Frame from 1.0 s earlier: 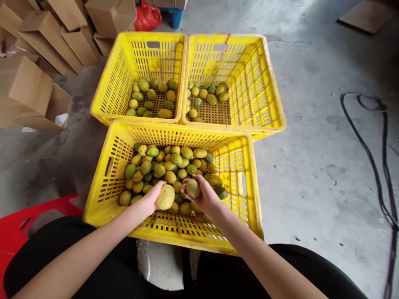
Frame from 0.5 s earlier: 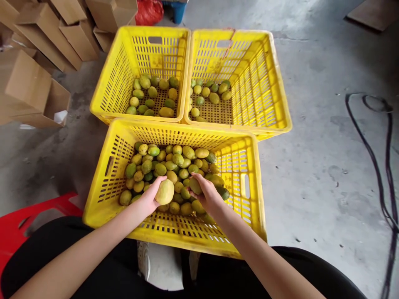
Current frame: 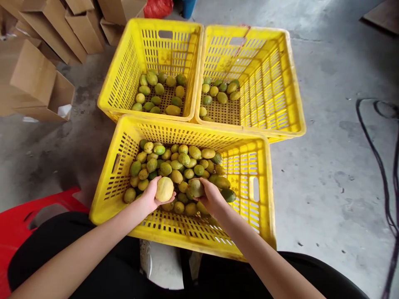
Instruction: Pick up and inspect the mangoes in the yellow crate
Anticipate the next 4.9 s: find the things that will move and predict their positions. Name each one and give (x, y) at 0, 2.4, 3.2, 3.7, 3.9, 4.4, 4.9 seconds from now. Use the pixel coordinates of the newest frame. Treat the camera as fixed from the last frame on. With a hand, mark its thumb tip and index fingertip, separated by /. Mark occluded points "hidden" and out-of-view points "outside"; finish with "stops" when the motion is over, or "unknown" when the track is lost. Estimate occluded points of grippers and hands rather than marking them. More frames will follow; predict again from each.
large yellow mango: (164, 189) (166, 192) (172, 194) (167, 188) (170, 187) (171, 193) (169, 195)
dark green mango: (196, 188) (195, 182) (200, 183) (206, 178) (205, 180) (210, 176) (229, 170)
left hand: (160, 177)/(169, 181) (171, 178)/(171, 182) (177, 178)/(177, 182) (164, 173)/(172, 179) (170, 172)/(174, 179) (177, 181)/(175, 181) (173, 182)/(174, 185)
right hand: (196, 179)/(194, 179) (195, 171)/(193, 177) (199, 171)/(197, 173) (204, 163)/(200, 172) (203, 165)/(201, 171) (204, 162)/(206, 166) (226, 158)/(230, 161)

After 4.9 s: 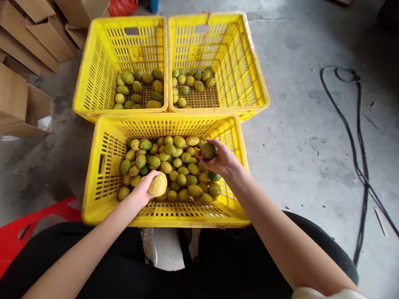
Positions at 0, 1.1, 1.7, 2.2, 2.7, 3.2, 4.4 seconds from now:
large yellow mango: (158, 184) (159, 176) (156, 176) (158, 176) (157, 176) (161, 181) (161, 182)
dark green mango: (208, 151) (188, 163) (191, 162) (194, 162) (192, 166) (190, 167) (188, 168)
left hand: (160, 172)/(161, 174) (161, 164)/(160, 166) (151, 167)/(159, 168) (159, 164)/(161, 165) (152, 165)/(161, 166) (158, 166)/(160, 170) (161, 167)/(163, 171)
right hand: (204, 141)/(207, 142) (177, 156)/(187, 154) (182, 150)/(187, 154) (189, 148)/(188, 154) (185, 153)/(187, 157) (179, 157)/(187, 158) (188, 161)/(180, 161)

